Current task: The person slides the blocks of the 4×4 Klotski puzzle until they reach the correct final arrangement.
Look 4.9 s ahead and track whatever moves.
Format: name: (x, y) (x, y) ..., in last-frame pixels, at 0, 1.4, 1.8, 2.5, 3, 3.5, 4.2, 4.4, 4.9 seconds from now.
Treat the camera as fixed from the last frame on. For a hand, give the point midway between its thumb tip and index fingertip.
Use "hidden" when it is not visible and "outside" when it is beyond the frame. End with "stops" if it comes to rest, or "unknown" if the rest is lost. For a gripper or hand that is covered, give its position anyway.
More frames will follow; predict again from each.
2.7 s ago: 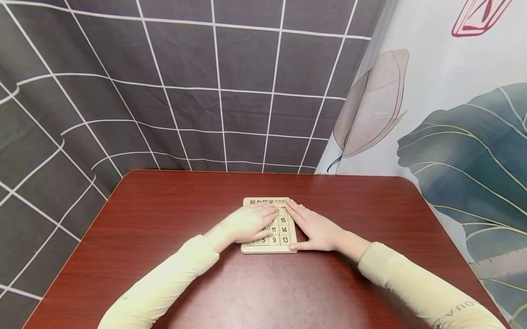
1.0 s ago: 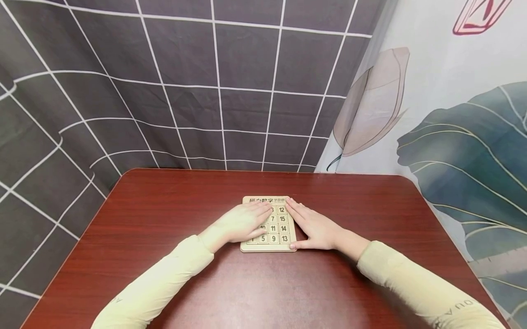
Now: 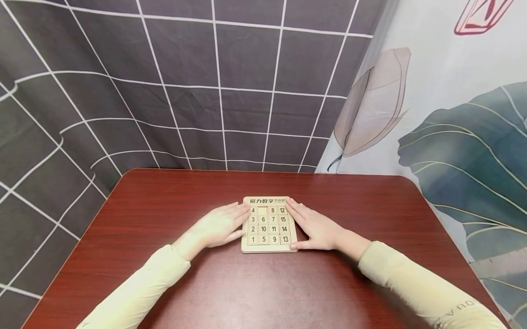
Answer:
left hand: (251, 223) (251, 230) (252, 223) (250, 241) (252, 234) (251, 241) (252, 247) (252, 242) (259, 247)

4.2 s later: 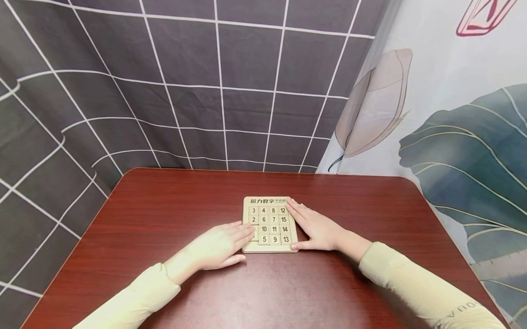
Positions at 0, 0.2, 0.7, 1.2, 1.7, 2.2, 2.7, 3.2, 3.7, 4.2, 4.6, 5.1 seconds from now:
wooden number tile 13: (286, 239) (286, 239) (286, 239) (286, 239) (286, 239) (286, 239) (286, 239) (286, 239) (285, 240) (277, 240) stops
wooden number tile 5: (264, 239) (264, 239) (264, 239) (261, 240) (254, 239) hidden hidden hidden hidden hidden hidden hidden
left hand: (253, 247) (253, 241) (259, 247) (260, 254) (253, 254) (273, 255) (269, 255) (270, 256) (286, 258) (276, 258) (274, 254) (283, 245)

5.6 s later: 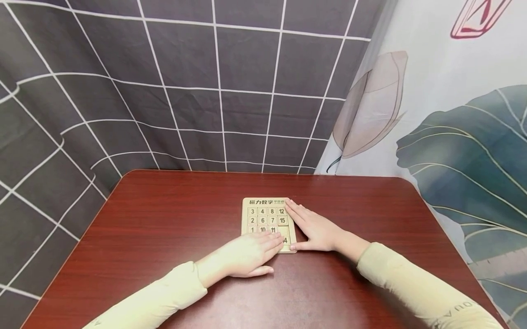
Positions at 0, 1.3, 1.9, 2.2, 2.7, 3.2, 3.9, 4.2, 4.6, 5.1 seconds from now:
left hand: (282, 258) (284, 247) (285, 229) (283, 225) (282, 235) (272, 223) (279, 224) (280, 224) (265, 223) (266, 224)

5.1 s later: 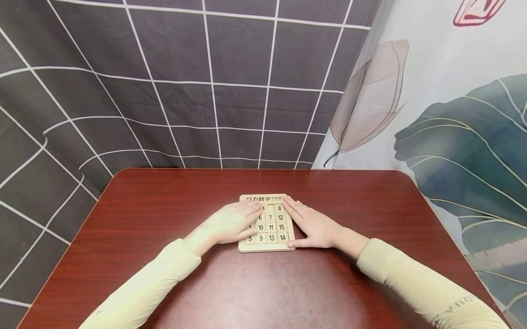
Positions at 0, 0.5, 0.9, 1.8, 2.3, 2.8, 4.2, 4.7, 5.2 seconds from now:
left hand: (264, 222) (269, 222) (252, 221) (259, 224) (250, 231) (250, 225) (249, 248) (250, 246) (256, 248)

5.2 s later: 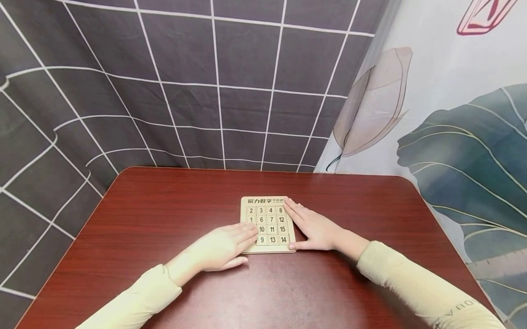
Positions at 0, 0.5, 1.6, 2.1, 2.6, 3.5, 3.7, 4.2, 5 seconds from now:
wooden number tile 14: (283, 239) (283, 239) (283, 239) (283, 239) (283, 239) (276, 240) (273, 240) (273, 242) hidden
left hand: (256, 249) (257, 253) (270, 257) (265, 256) (266, 254) (278, 256) (273, 256) (278, 245) (280, 253)

